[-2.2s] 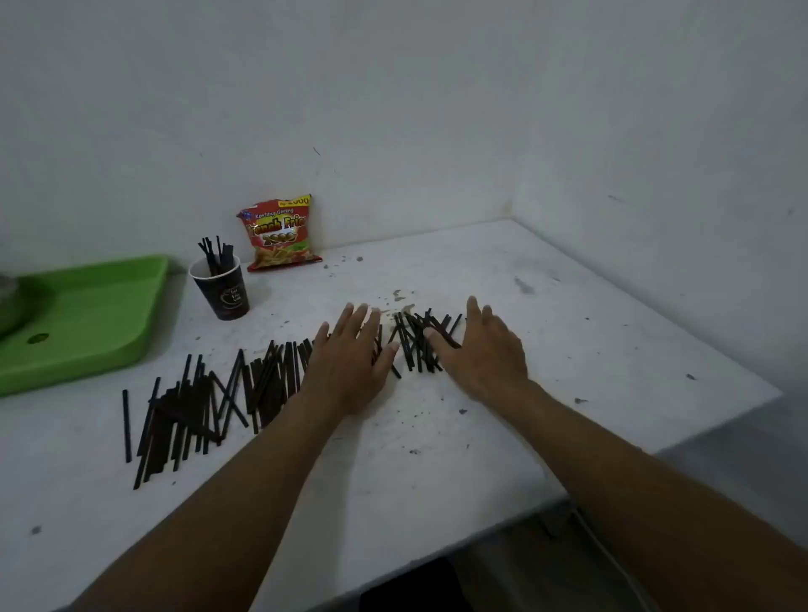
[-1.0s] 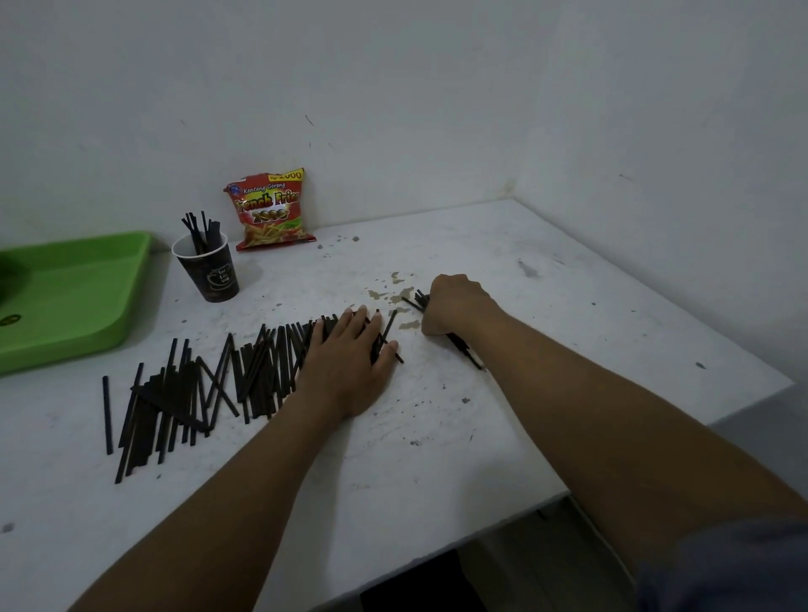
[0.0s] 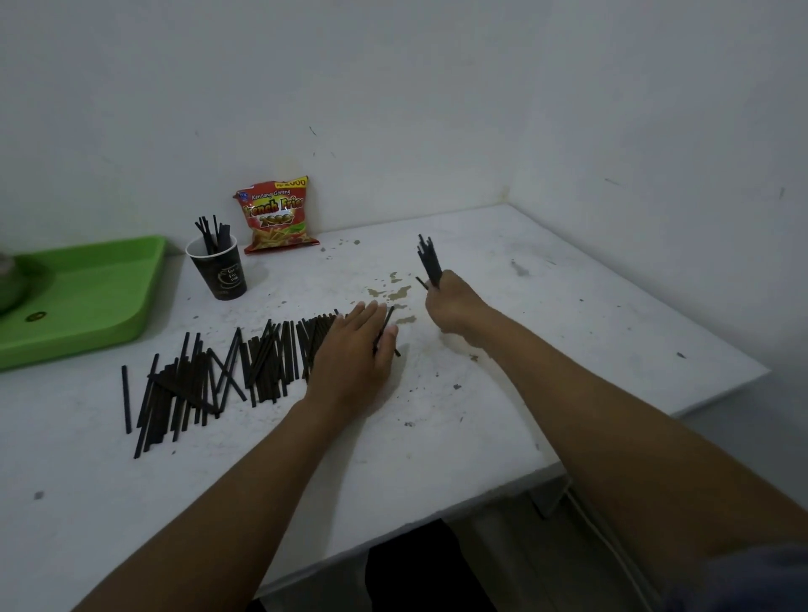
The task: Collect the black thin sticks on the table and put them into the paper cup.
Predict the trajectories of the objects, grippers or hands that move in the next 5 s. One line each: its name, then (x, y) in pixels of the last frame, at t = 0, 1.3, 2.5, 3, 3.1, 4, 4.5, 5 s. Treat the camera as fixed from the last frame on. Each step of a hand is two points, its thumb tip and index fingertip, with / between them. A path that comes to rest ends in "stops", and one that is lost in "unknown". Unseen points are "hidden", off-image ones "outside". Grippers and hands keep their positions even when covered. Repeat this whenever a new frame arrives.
bundle of thin black sticks: (442, 285) (441, 281) (403, 296) (400, 297) (397, 296) (252, 199) (214, 203) (216, 213)
left hand: (389, 326)/(383, 302) (403, 344)/(433, 356) (379, 348)/(411, 354) (376, 349)/(408, 353) (373, 349)/(405, 354) (214, 262)/(179, 248) (233, 275)/(219, 249) (232, 272)/(218, 247)
right hand: (430, 287)/(434, 285) (416, 254)/(430, 290) (379, 265)/(396, 301) (366, 272)/(378, 277) (367, 266)/(386, 286) (247, 159)/(251, 194) (203, 165)/(214, 194) (208, 173)/(212, 196)

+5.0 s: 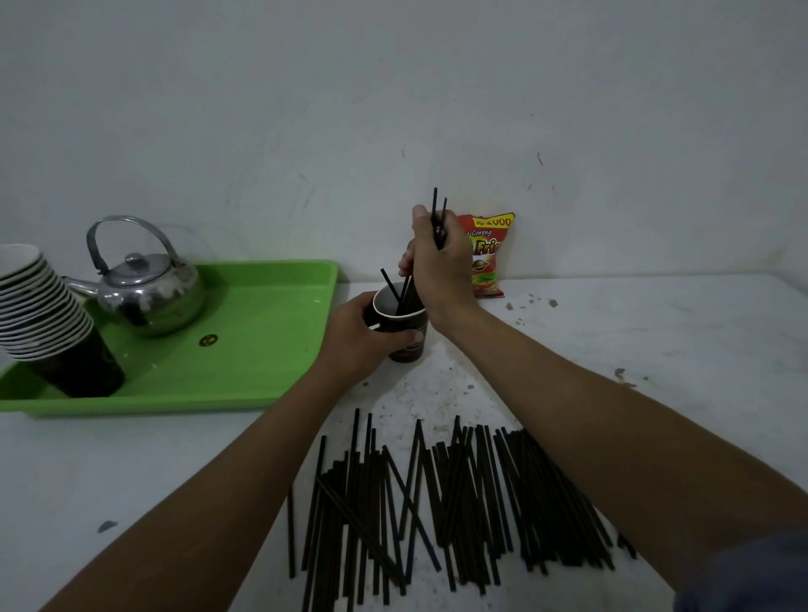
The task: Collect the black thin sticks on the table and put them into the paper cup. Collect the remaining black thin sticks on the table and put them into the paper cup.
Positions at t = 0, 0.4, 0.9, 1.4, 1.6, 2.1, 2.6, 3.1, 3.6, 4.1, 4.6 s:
bundle of thin black sticks: (422, 268) (416, 278) (414, 289) (408, 295) hidden hidden hidden hidden hidden hidden hidden
left hand: (416, 336)/(402, 297) (416, 335)/(401, 298) (417, 337)/(401, 298) (416, 340)/(396, 301) (400, 345)/(352, 295) (313, 441)/(298, 390) (250, 529)/(242, 466) stops
right hand: (419, 212)/(415, 239) (431, 207)/(410, 247) (411, 248)/(425, 227) (407, 267)/(401, 246) (406, 279)/(406, 256) (367, 404)/(390, 362) (276, 540)/(378, 462) (333, 529)/(355, 477) (342, 522)/(353, 489) (333, 508)/(345, 466) (340, 504)/(342, 476)

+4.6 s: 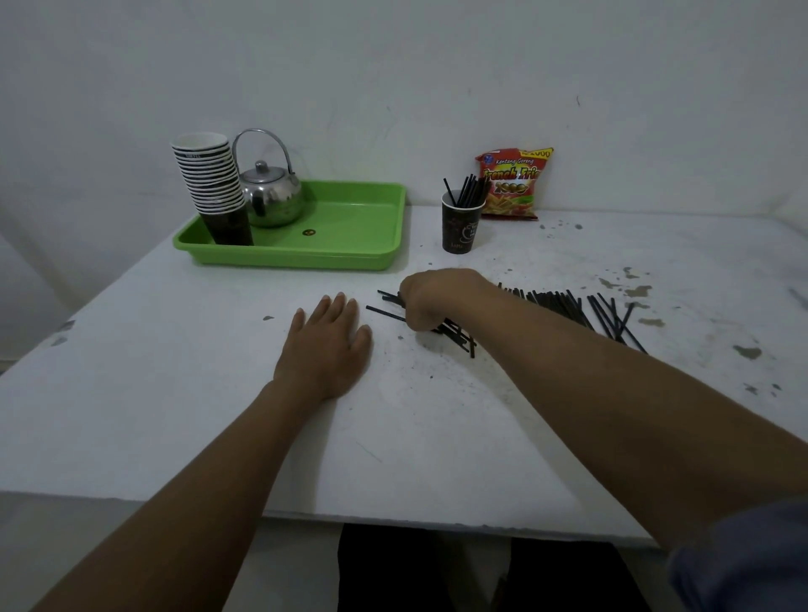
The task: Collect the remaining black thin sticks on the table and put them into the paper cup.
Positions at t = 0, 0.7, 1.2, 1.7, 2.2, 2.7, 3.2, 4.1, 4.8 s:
bundle of thin black sticks: (431, 317) (429, 290) (445, 256) (460, 249) (468, 251) (476, 252) (473, 284) (504, 198) (488, 167)
left hand: (361, 326)/(350, 297) (362, 325)/(353, 301) (392, 305)/(423, 318) (412, 324)/(447, 331) (425, 328)/(457, 341) (436, 326)/(468, 336) (438, 327)/(472, 335) (429, 228)/(434, 237) (471, 225)/(459, 196)
right hand: (423, 312)/(420, 306) (404, 286)/(409, 293) (423, 246)/(405, 238) (449, 228)/(433, 221) (444, 204)/(449, 249) (455, 210)/(450, 229) (448, 219)/(460, 243) (502, 142)/(501, 184) (494, 124)/(461, 160)

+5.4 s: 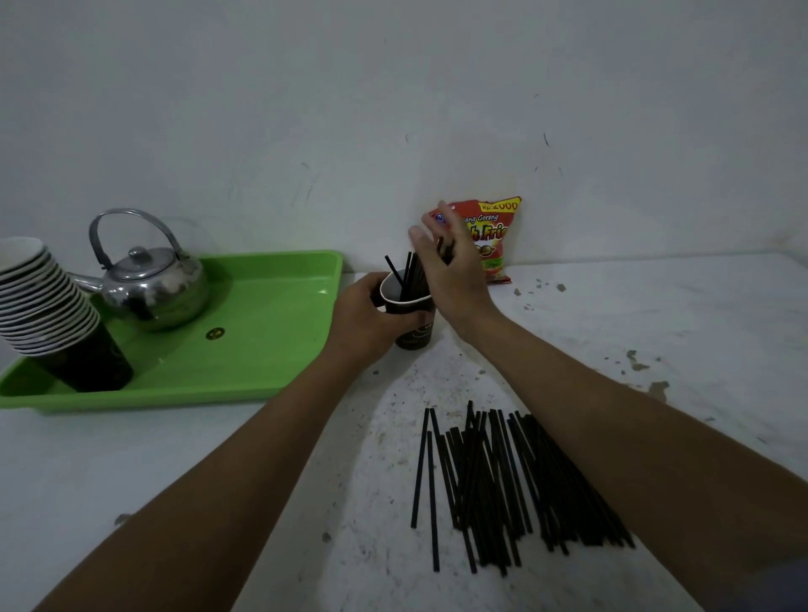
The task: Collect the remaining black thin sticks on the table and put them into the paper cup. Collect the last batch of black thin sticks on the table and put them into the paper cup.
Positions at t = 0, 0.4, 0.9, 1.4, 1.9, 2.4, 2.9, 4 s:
bundle of thin black sticks: (481, 486) (481, 486) (481, 486) (481, 486) (482, 475) (474, 486) (487, 477) (471, 428)
left hand: (427, 316)/(407, 284) (430, 320)/(405, 284) (423, 336)/(376, 286) (407, 449)/(388, 389) (386, 498)/(376, 431) stops
right hand: (418, 229)/(432, 205) (426, 245)/(406, 245) (441, 271)/(453, 235) (445, 396)/(485, 360) (403, 488)/(470, 457) (463, 479)/(472, 465) (467, 480)/(471, 444) (444, 418)/(447, 401)

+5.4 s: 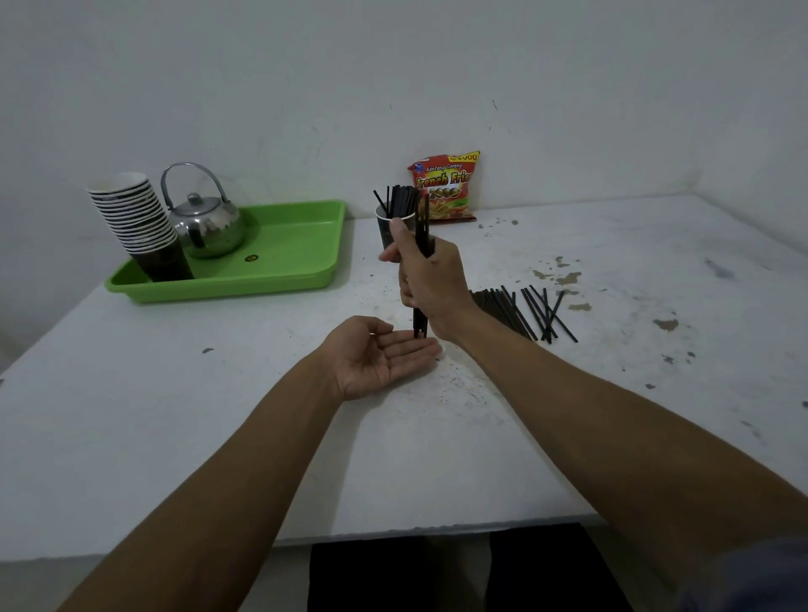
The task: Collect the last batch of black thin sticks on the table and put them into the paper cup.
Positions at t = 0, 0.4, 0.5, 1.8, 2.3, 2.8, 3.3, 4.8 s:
bundle of thin black sticks: (422, 269) (422, 276) (423, 275) (425, 284) (442, 246) (427, 178) (418, 172) (400, 207)
left hand: (397, 335)/(427, 343) (395, 333)/(428, 342) (395, 330)/(427, 337) (395, 328)/(426, 334) (382, 291)/(402, 300) (402, 238)/(369, 215) (411, 238)/(393, 214) (415, 239)/(392, 216)
right hand: (394, 222)/(387, 260) (412, 209)/(407, 260) (427, 196)/(409, 259) (410, 217)/(421, 263) (432, 173)/(430, 213) (427, 113)/(426, 152) (420, 114)/(418, 150) (397, 182)/(392, 174)

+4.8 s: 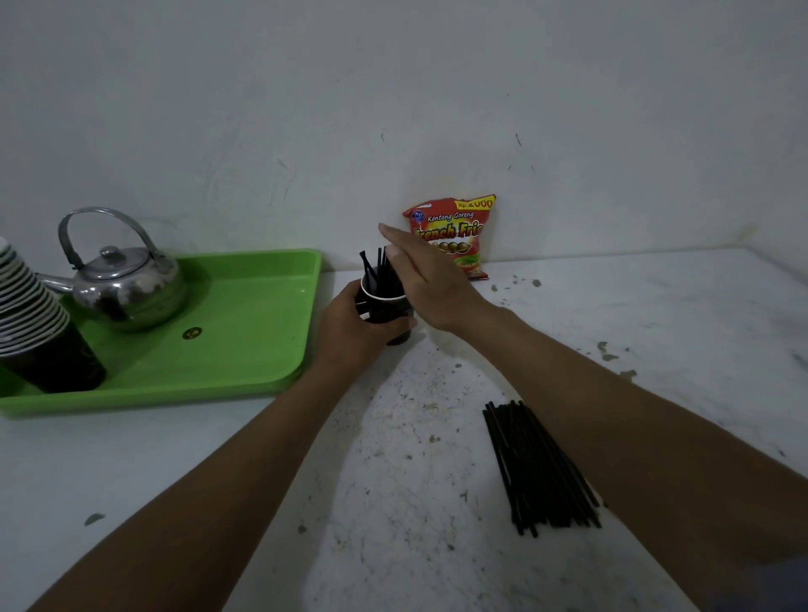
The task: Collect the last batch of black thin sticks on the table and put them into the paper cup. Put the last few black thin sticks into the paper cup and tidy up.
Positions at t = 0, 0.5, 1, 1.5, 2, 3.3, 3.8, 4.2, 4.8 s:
bundle of thin black sticks: (538, 467) (538, 467) (538, 467) (539, 469) (536, 473) (543, 449) (570, 442) (556, 458) (540, 482)
left hand: (413, 321)/(383, 282) (415, 363)/(364, 310) (479, 455)/(455, 398) (473, 475)/(462, 444) (450, 472)/(444, 422) (468, 484)/(447, 418) (446, 456)/(477, 455) (459, 489)/(507, 499) (465, 497)/(515, 505)
right hand: (390, 247)/(383, 230) (448, 312)/(454, 276) (524, 410)/(545, 370) (517, 452)/(556, 431) (491, 462)/(542, 450) (537, 443)/(536, 430) (505, 382)/(543, 430) (488, 361)/(538, 448) (476, 386)/(506, 443)

